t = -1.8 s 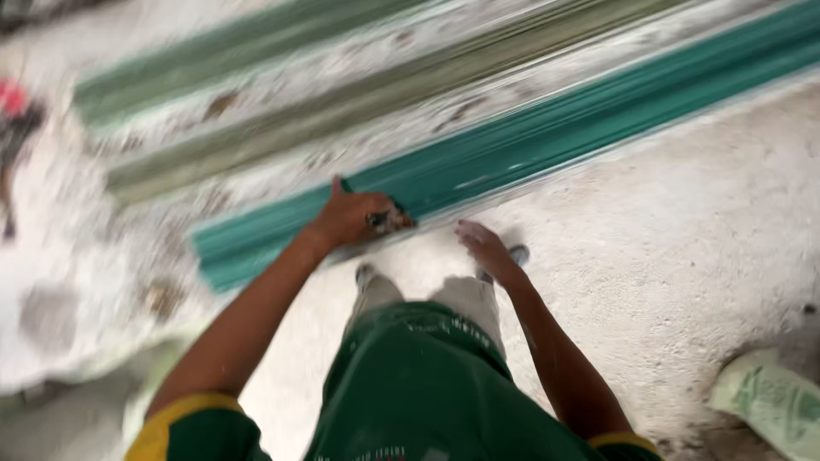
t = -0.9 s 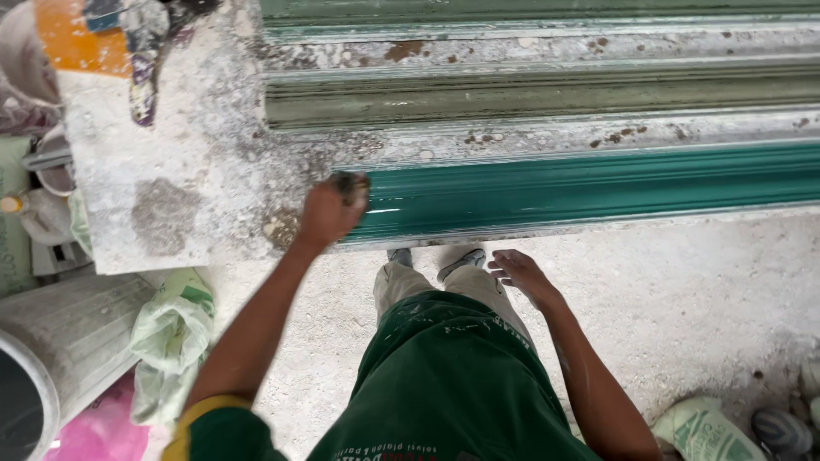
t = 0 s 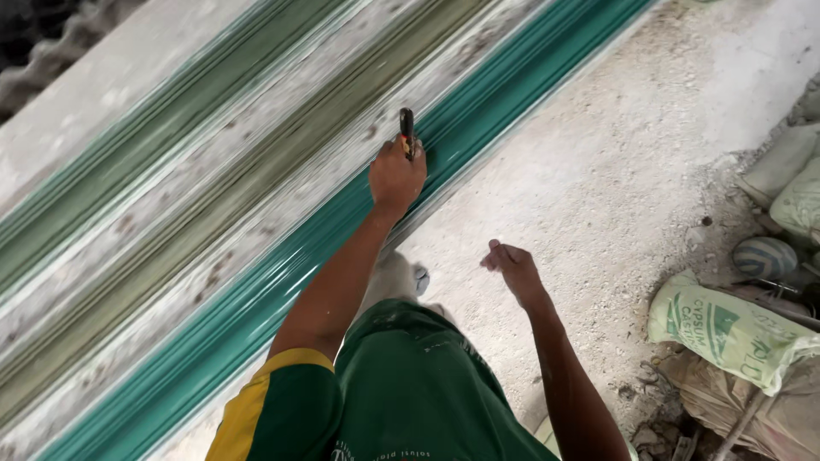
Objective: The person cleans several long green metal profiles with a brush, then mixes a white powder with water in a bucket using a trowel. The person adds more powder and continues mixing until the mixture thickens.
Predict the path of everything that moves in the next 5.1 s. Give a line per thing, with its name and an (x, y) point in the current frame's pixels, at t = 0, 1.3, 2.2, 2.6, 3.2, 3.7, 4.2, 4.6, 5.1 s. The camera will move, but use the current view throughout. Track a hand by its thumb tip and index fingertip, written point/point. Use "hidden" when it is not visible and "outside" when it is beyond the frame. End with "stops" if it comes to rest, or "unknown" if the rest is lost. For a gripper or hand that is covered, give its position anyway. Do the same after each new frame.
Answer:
paintbrush with black and orange handle: (409, 138) outside outside (524, 16) (323, 201) (163, 354) (27, 425) (50, 394) (15, 421)
left hand: (420, 145)/(410, 146) outside outside (531, 23)/(517, 2) (315, 211)/(304, 188) (158, 357)/(136, 340) (34, 410)/(8, 394) (55, 383)/(57, 365) (9, 431)/(20, 413)
right hand: (493, 243)/(486, 257) outside outside outside (403, 104)/(395, 104) (233, 241)/(234, 243) (195, 281)/(203, 273) (189, 293)/(198, 286) (247, 292)/(252, 286)

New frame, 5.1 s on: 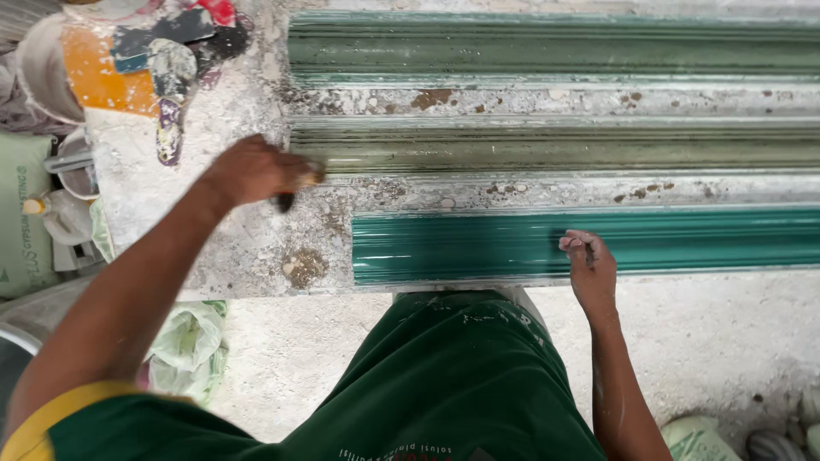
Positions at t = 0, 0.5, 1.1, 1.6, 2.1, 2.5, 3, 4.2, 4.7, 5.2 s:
paintbrush with black and orange handle: (297, 183) (572, 177) (775, 159) outside outside outside outside outside (619, 133) (421, 147)
left hand: (289, 188)/(303, 179) (555, 185)/(565, 172) (753, 178)/(751, 155) outside outside outside outside outside (612, 136)/(637, 112) (408, 137)/(433, 113)
right hand: (575, 239)/(569, 233) (612, 271)/(605, 264) (744, 326)/(732, 316) outside outside outside outside outside (744, 182)/(724, 181) (611, 184)/(599, 182)

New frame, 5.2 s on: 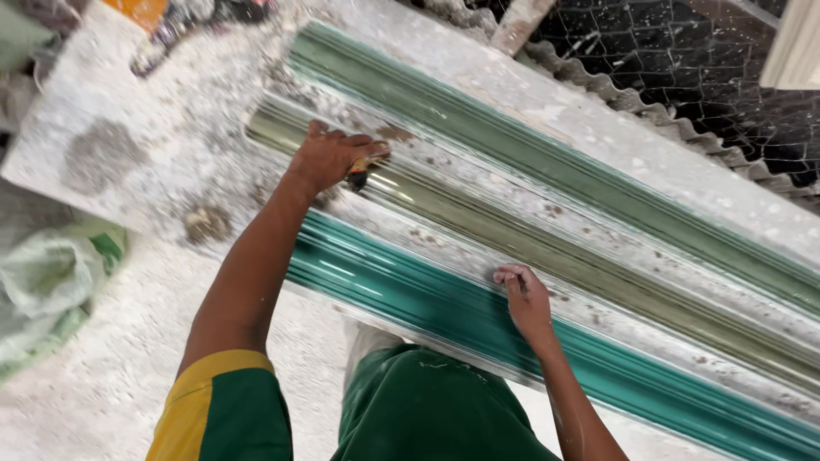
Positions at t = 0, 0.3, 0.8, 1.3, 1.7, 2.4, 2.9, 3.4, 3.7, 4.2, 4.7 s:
paintbrush with black and orange handle: (361, 169) (271, 135) (313, 143) (555, 228) (715, 305) outside outside outside outside (719, 317) (561, 236)
left hand: (354, 155)/(384, 146) (272, 121)/(301, 114) (328, 147)/(331, 131) (566, 245)/(555, 232) (725, 322)/(710, 306) outside outside outside outside (722, 327)/(721, 304) (561, 249)/(557, 224)
right hand: (509, 273)/(501, 270) (477, 277)/(472, 273) (509, 341)/(504, 334) (610, 445)/(602, 435) outside outside outside outside outside (769, 403)/(753, 394) (623, 334)/(618, 336)

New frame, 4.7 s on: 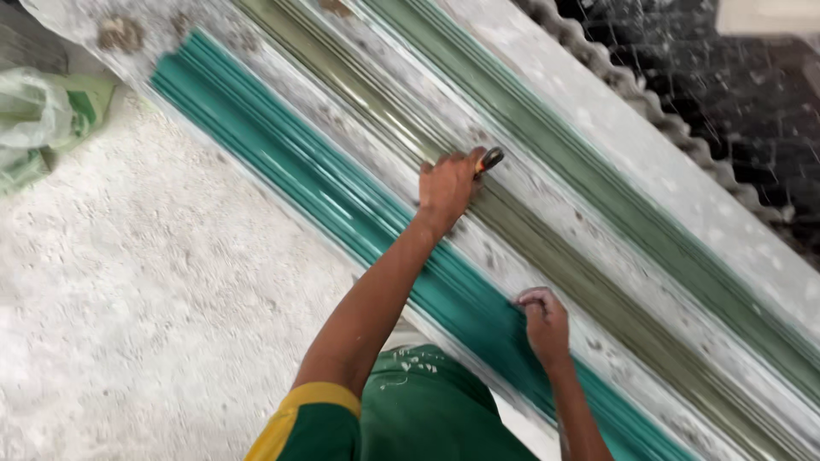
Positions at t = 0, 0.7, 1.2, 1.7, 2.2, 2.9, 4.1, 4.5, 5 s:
paintbrush with black and orange handle: (482, 165) outside (328, 4) outside (465, 131) (598, 215) outside outside outside
left hand: (479, 181)/(481, 150) outside (330, 14)/(357, 4) outside (446, 124)/(460, 124) (570, 219)/(582, 204) outside outside outside
right hand: (530, 306)/(523, 306) (429, 214)/(430, 214) (343, 151)/(348, 149) (333, 194)/(338, 191) (320, 249)/(327, 245) (451, 416)/(454, 409) outside outside outside

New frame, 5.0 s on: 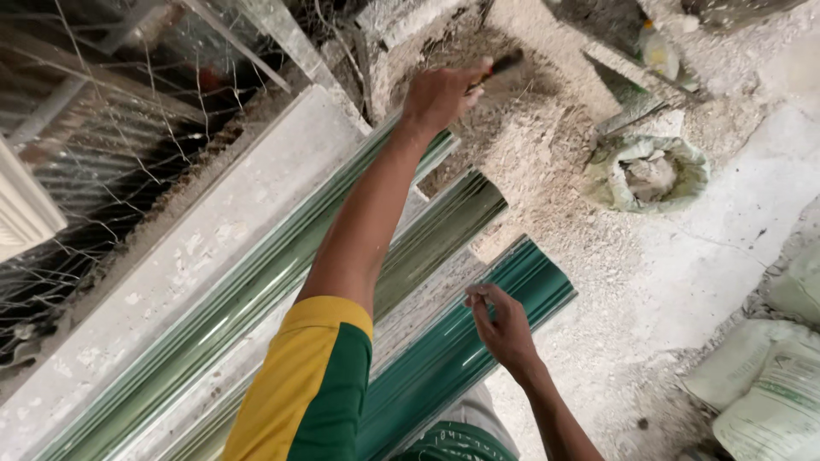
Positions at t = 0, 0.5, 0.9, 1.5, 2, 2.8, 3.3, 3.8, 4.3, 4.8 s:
paintbrush with black and orange handle: (483, 74) (329, 163) (176, 302) (42, 436) outside outside outside outside (66, 390) (206, 276)
left hand: (492, 83)/(493, 54) (340, 172)/(332, 177) (184, 310)/(168, 292) (46, 449)/(27, 429) outside outside outside outside (82, 395)/(63, 386) (218, 283)/(207, 268)
right hand: (478, 297)/(470, 291) (443, 284)/(439, 278) (367, 355)/(369, 344) outside outside outside outside outside outside (396, 428)/(391, 419)

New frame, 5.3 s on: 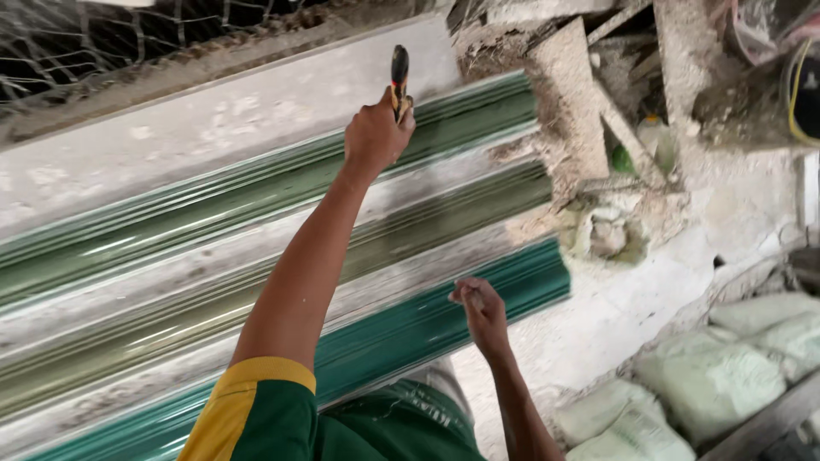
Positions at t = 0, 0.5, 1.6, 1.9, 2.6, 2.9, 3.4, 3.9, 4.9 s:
paintbrush with black and orange handle: (401, 97) (546, 73) outside outside outside outside outside outside outside
left hand: (411, 109)/(398, 94) (554, 76)/(540, 61) outside outside outside outside outside outside outside
right hand: (467, 288)/(459, 284) (568, 282)/(556, 276) (189, 370)/(194, 360) (69, 389)/(80, 379) outside outside outside outside outside

